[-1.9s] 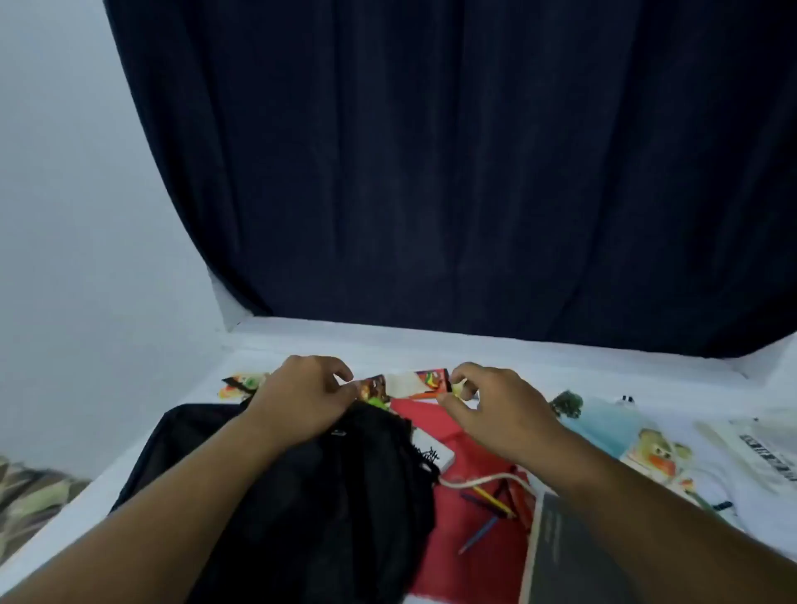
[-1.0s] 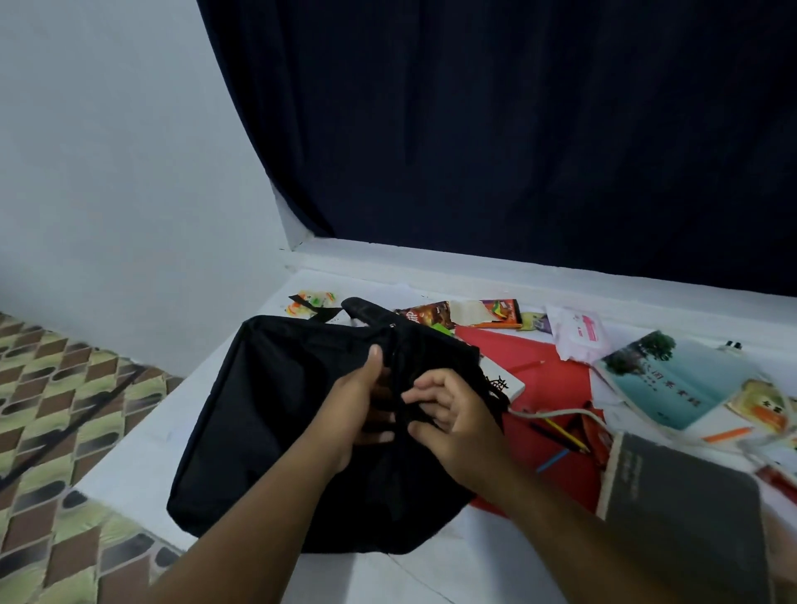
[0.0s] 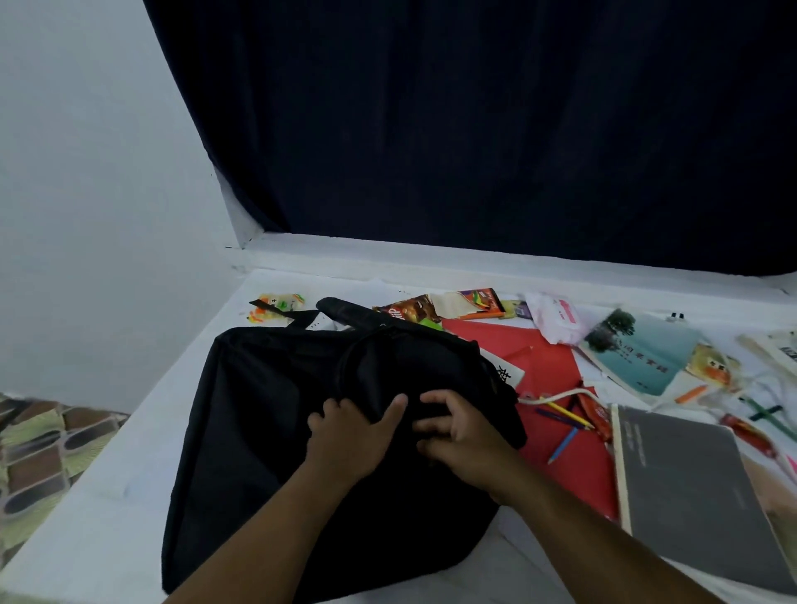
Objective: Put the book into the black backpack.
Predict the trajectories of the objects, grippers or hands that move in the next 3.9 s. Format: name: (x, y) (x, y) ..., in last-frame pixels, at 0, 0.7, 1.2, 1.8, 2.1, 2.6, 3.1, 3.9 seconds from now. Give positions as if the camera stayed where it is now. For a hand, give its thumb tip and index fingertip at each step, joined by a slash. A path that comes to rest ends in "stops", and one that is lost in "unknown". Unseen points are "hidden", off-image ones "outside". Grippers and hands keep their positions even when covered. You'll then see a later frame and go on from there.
black backpack: (330, 451) (350, 451) (348, 450) (347, 455) (346, 459) (357, 456) (352, 463) (354, 483)
white and green book: (498, 367) (493, 364) (480, 337) (504, 342) (509, 336) (557, 283) (430, 373) (372, 430)
left hand: (402, 401)/(359, 401) (421, 436)/(356, 407) (420, 436)/(355, 407) (422, 438)/(359, 410) (423, 437)/(360, 410) (399, 425)/(372, 412) (332, 419)/(334, 373) (294, 455)/(281, 405)
right hand: (418, 448)/(415, 402) (491, 384)/(512, 381) (479, 359)/(480, 335) (494, 356)/(503, 344) (520, 350)/(525, 330) (579, 304)/(593, 278) (457, 370)/(447, 341) (393, 449)/(393, 398)

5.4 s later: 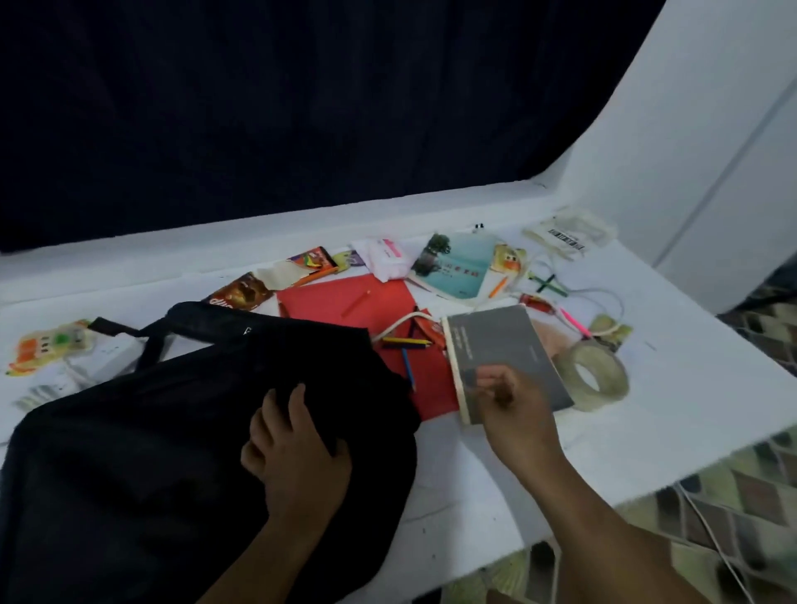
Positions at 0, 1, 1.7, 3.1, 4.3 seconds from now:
black backpack: (199, 467) (229, 489) (209, 498) (155, 517) (139, 527)
gray book: (504, 356) (545, 340) (511, 288) (221, 410) (185, 438)
left hand: (340, 442)/(300, 392) (347, 440)/(305, 395) (326, 427)/(296, 384) (73, 464)/(24, 432) (82, 469)/(52, 431)
right hand: (479, 392)/(473, 380) (489, 383)/(515, 332) (490, 319)/(499, 297) (227, 385)/(222, 379) (208, 456)/(208, 415)

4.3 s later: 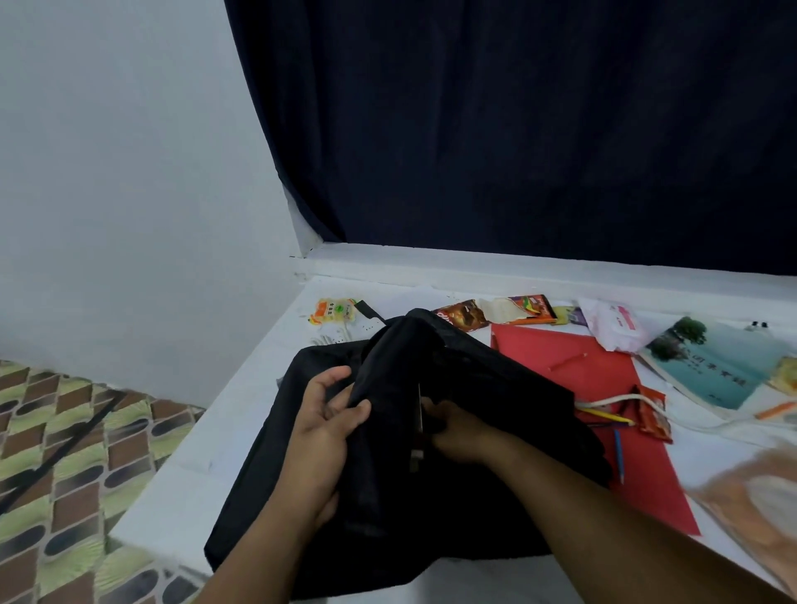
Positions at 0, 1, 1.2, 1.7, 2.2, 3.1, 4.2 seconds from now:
black backpack: (380, 467) (424, 449) (437, 448) (437, 448) (437, 448) (394, 474) (373, 451)
teal book with tree cover: (716, 361) (716, 361) (716, 361) (698, 363) (705, 365) (731, 361) (414, 422)
left hand: (366, 407)/(357, 372) (546, 462)/(520, 424) (555, 461)/(519, 428) (553, 455)/(515, 437) (552, 454)/(519, 439) (501, 457)/(458, 405) (354, 372)/(355, 355)
right hand: (416, 439)/(420, 405) (679, 396)/(663, 389) (718, 386)/(709, 368) (686, 354)/(714, 323) (697, 356)/(739, 318) (736, 340)/(696, 289) (424, 443)/(423, 387)

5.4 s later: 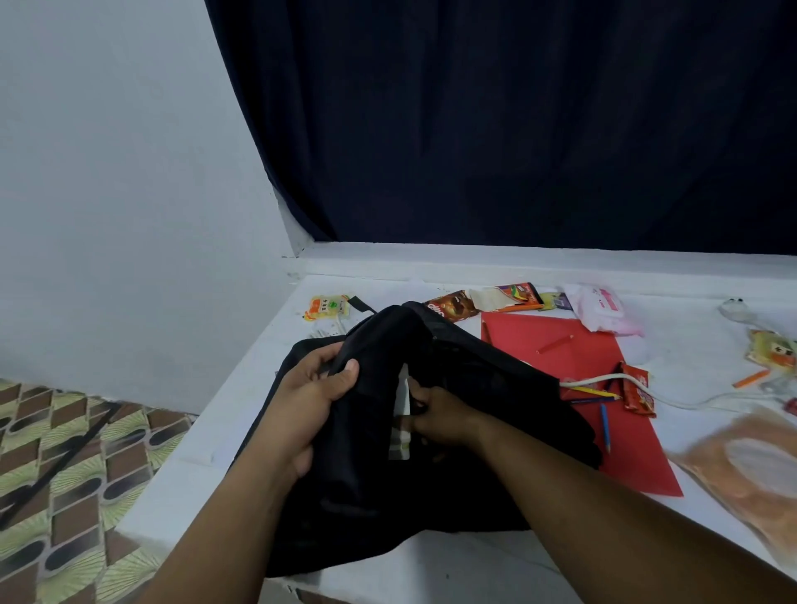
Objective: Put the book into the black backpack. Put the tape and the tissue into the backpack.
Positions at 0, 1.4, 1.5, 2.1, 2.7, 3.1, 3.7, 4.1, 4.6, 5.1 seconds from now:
black backpack: (380, 448) (468, 408) stops
worn white book with black title: outside outside outside outside outside outside outside (689, 435) (655, 488) (647, 476)
left hand: (358, 363)/(361, 345) (726, 433)/(690, 431) (724, 434)/(689, 428) outside outside outside (783, 326)/(766, 314) (643, 422)/(636, 371) (602, 464)/(618, 441) (563, 404)/(575, 392)
right hand: (391, 421)/(396, 382) outside outside outside outside outside outside (783, 418)/outside (740, 470)/(743, 424) (744, 474)/(724, 430)

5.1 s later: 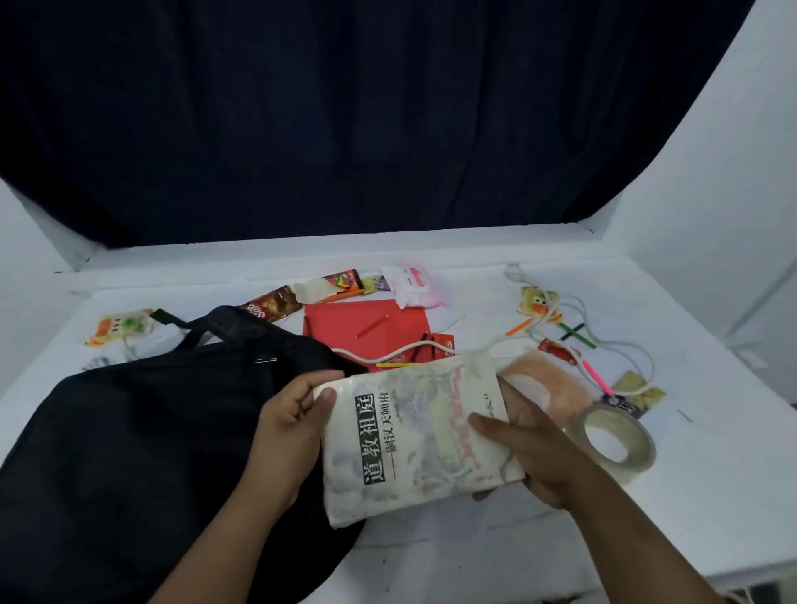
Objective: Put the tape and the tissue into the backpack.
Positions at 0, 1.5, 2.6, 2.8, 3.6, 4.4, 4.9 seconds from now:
black backpack: (149, 473) (206, 473) (195, 491) (169, 486) (184, 474) (164, 478) (148, 495)
worn white book with black title: (420, 436) (398, 347) (339, 370) (293, 402) (176, 420) (187, 428) hidden
left hand: (333, 391)/(343, 376) (147, 476)/(134, 463) (168, 443)/(151, 413) (104, 426)/(114, 394) (64, 441)/(74, 402) (96, 436)/(104, 403) (292, 429)/(250, 388)
right hand: (469, 418)/(460, 383) (432, 349)/(428, 325) (374, 362)/(372, 337) (335, 382)/(328, 356) (189, 425)/(197, 397) (190, 412)/(208, 422) (331, 417)/(319, 412)

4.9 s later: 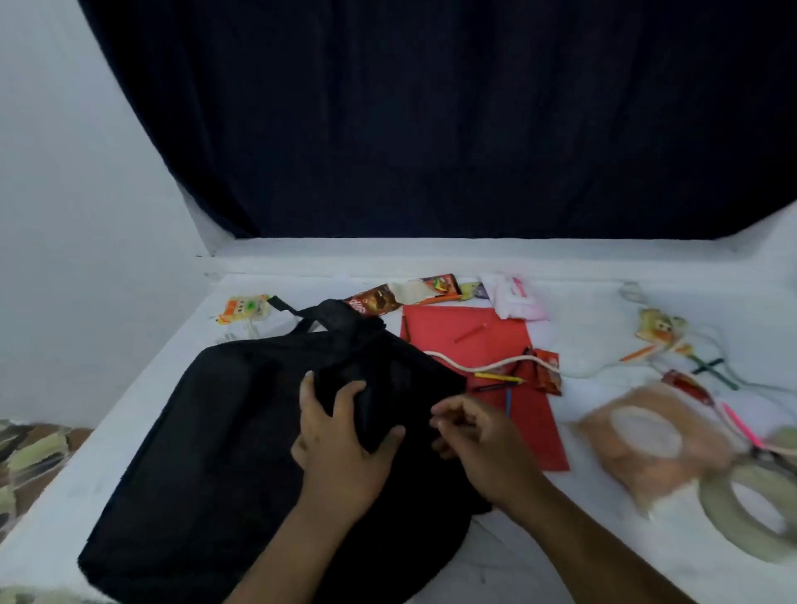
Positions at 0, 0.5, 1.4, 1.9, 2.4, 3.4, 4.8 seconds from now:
black backpack: (274, 467) (334, 443) (334, 443) (313, 460) (294, 460) (260, 483) (280, 470)
roll of tape: (753, 504) (753, 504) (633, 468) (490, 449) (342, 476) (290, 508) hidden
left hand: (403, 428)/(365, 382) (507, 476)/(470, 454) (507, 458)/(474, 432) (364, 470)/(288, 420) (255, 420)/(259, 406) (214, 433)/(219, 414) (182, 444)/(195, 426)
right hand: (441, 422)/(431, 416) (655, 492)/(669, 450) (654, 501)/(631, 428) (495, 491)/(466, 417) (329, 533)/(304, 435) (300, 533)/(296, 467) (260, 529)/(259, 502)

